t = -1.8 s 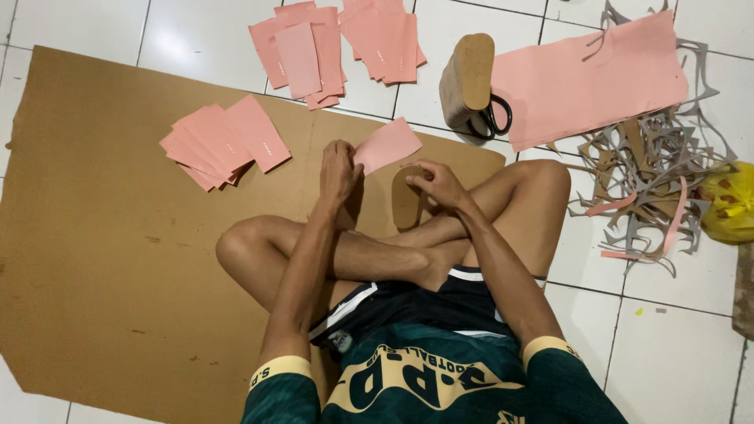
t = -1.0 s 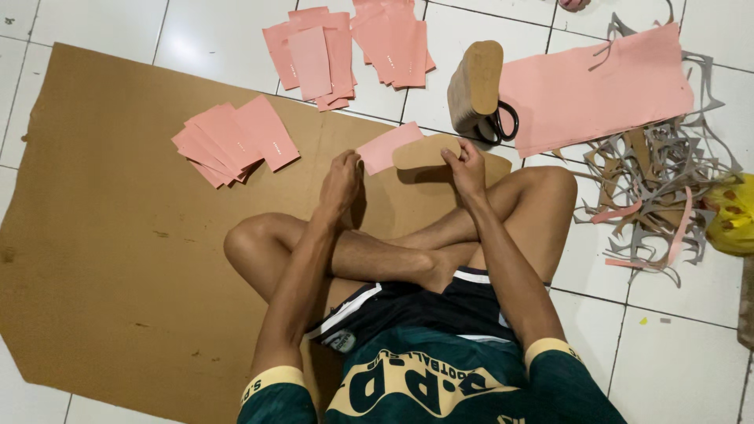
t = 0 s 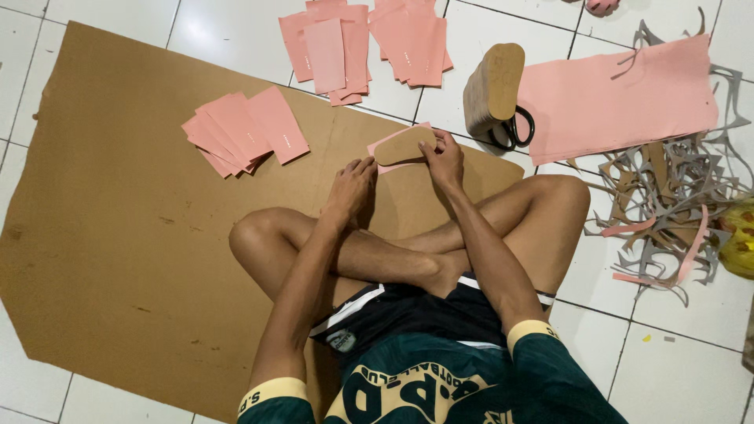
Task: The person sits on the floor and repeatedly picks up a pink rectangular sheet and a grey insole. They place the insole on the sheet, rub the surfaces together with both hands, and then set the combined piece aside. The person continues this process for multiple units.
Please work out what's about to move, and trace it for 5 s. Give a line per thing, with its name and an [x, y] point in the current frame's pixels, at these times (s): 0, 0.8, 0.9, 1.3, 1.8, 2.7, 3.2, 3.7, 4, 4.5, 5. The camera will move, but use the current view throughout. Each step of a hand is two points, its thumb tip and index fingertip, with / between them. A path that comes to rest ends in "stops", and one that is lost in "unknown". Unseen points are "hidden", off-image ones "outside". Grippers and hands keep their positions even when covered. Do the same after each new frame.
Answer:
pink rectangular sheet: [401, 146] [400, 146] [399, 146] [399, 146] [399, 147] [401, 148] [398, 123] [455, 18] outside outside outside
left hand: [370, 174]/[380, 153] [374, 173]/[379, 155] [374, 175]/[379, 156] [374, 175]/[378, 157] [374, 174]/[380, 150] [375, 178]/[379, 154] [393, 163]/[393, 157] [411, 118]/[413, 99] [411, 86]/[415, 86] [408, 80]/[410, 87] [407, 81]/[410, 84]
right hand: [415, 134]/[426, 123] [415, 137]/[427, 125] [416, 138]/[428, 129] [415, 136]/[427, 124] [414, 137]/[426, 125] [421, 141]/[437, 129] [440, 108]/[454, 92] [481, 16]/outside outside outside outside

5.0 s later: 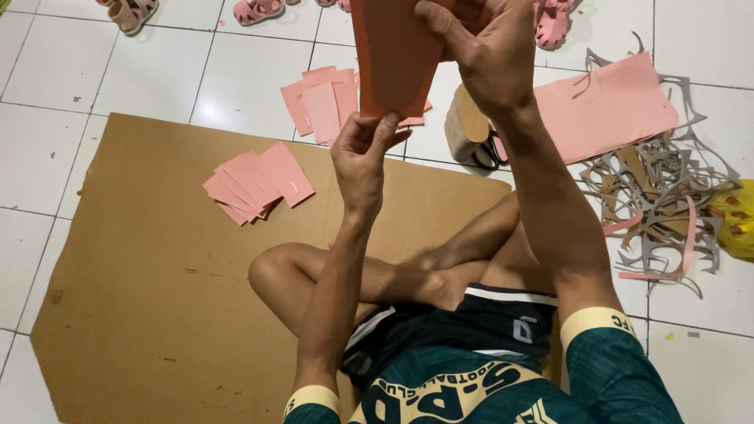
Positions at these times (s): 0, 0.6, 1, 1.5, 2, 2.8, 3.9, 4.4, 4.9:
pink rectangular sheet: [399, 33] [405, 36] [403, 45] [412, 42] [412, 62] [399, 191] [379, 187] stops
left hand: [389, 118]/[393, 121] [394, 122]/[397, 126] [395, 127]/[398, 133] [401, 135]/[396, 122] [393, 142]/[396, 144] [393, 255]/[393, 218] [385, 194]/[364, 179] [370, 211]/[362, 183] [377, 204]/[361, 177]
right hand: [422, 6]/[420, 3] [431, 10]/outside [426, 21]/[421, 4] [434, 16]/[430, 3] [438, 40]/[435, 36] [372, 236]/[380, 196] [410, 191]/[423, 168] [342, 207]/[351, 170] [401, 196]/[428, 165]

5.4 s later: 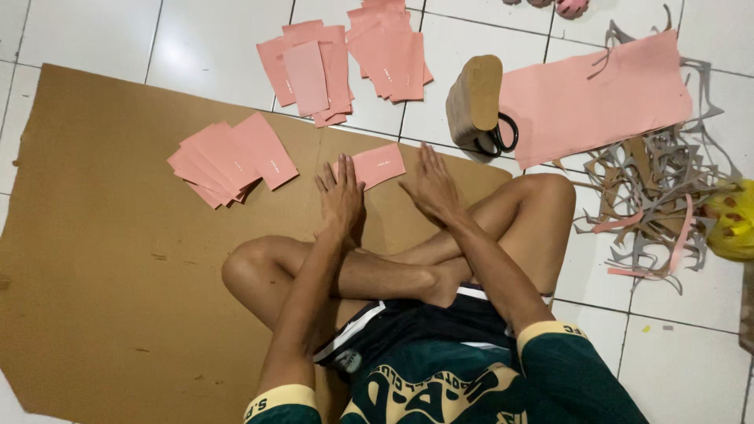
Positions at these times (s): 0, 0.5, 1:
pink rectangular sheet: [371, 167] [394, 160] [391, 155]
left hand: [365, 177]/[350, 147] [381, 189]/[377, 167] [399, 230]/[397, 193]
right hand: [400, 178]/[421, 142] [392, 201]/[401, 181] [372, 176]/[382, 138]

